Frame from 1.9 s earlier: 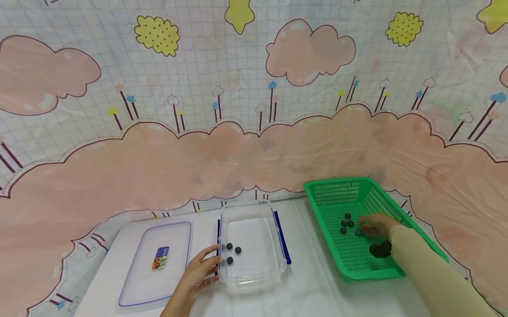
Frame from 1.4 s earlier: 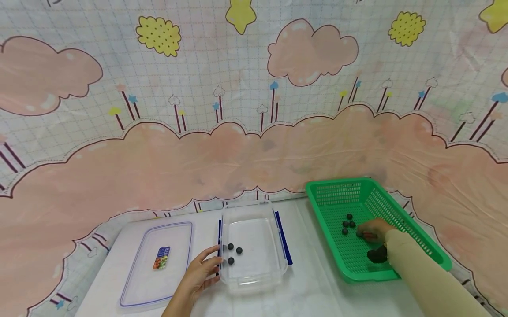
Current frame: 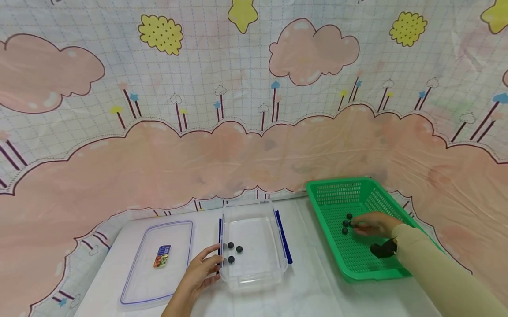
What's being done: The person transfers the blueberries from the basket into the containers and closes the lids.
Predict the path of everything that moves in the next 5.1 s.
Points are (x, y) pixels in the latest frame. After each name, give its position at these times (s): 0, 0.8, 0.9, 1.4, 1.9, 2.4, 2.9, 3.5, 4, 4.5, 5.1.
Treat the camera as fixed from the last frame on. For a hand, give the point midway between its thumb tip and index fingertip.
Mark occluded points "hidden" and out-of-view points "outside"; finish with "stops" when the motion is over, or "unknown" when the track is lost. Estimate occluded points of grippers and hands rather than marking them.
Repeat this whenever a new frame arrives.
dark blueberry: (353, 225) (342, 221) (341, 221) (331, 220) (323, 220) (311, 217) (296, 216) (279, 220) (268, 221) (259, 217) (247, 223)
right hand: (348, 224) (334, 217) (334, 216) (323, 216) (316, 216) (306, 215) (292, 215) (274, 218) (264, 219) (253, 216) (241, 221)

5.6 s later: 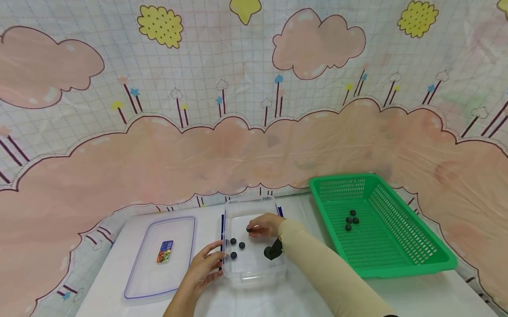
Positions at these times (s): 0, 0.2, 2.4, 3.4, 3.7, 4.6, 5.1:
dark blueberry: (249, 229) (249, 231) (237, 230) stops
dark blueberry: (352, 212) (352, 212) (352, 212) (353, 203) (349, 199) (339, 198) (338, 198)
right hand: (243, 228) (242, 229) (346, 214) (347, 202) (344, 197) (335, 195) (334, 195)

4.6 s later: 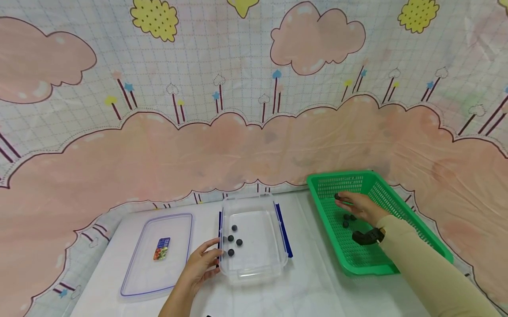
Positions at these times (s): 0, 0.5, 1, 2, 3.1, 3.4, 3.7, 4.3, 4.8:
dark blueberry: (337, 196) (336, 196) (336, 198) (326, 202) (314, 205) (305, 208) (292, 210) (277, 214) (264, 217)
right hand: (333, 193) (332, 193) (329, 196) (320, 199) (308, 203) (300, 205) (288, 208) (271, 212) (258, 215)

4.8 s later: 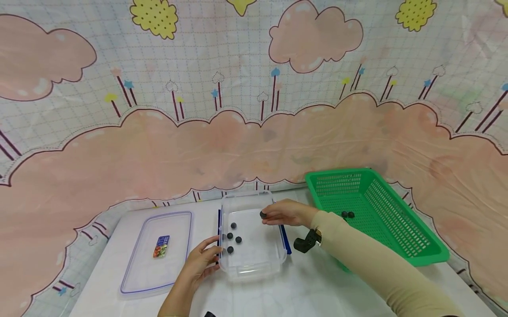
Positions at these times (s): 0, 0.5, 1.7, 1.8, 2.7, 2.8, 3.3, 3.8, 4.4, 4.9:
dark blueberry: (263, 215) (252, 215) (238, 228) stops
right hand: (257, 213) (245, 214) (238, 218) (242, 209) (349, 196) (350, 201) (350, 211) (348, 213) (350, 213) (346, 210)

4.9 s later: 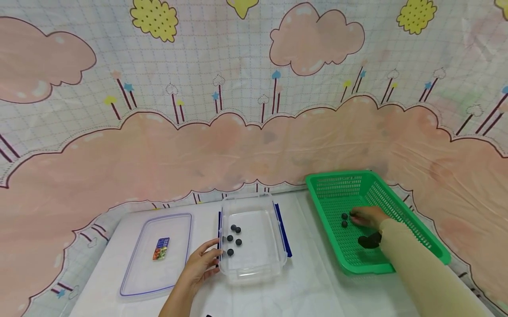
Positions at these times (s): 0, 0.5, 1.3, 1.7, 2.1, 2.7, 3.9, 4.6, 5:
dark blueberry: (352, 214) (347, 204) (341, 206) (335, 209) (332, 211) (321, 213) (284, 211) (268, 215) (259, 215)
right hand: (346, 211) (341, 201) (336, 202) (331, 206) (328, 208) (315, 210) (280, 209) (262, 214) (254, 214)

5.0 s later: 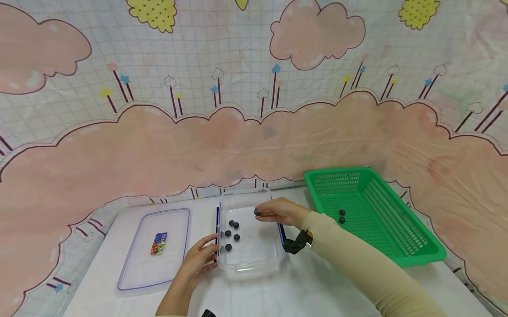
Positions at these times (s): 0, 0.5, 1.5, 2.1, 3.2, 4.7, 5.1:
dark blueberry: (257, 211) (247, 217) (243, 226) (247, 243) stops
right hand: (252, 210) (241, 216) (237, 224) (253, 199) (343, 198) (338, 211) (339, 210)

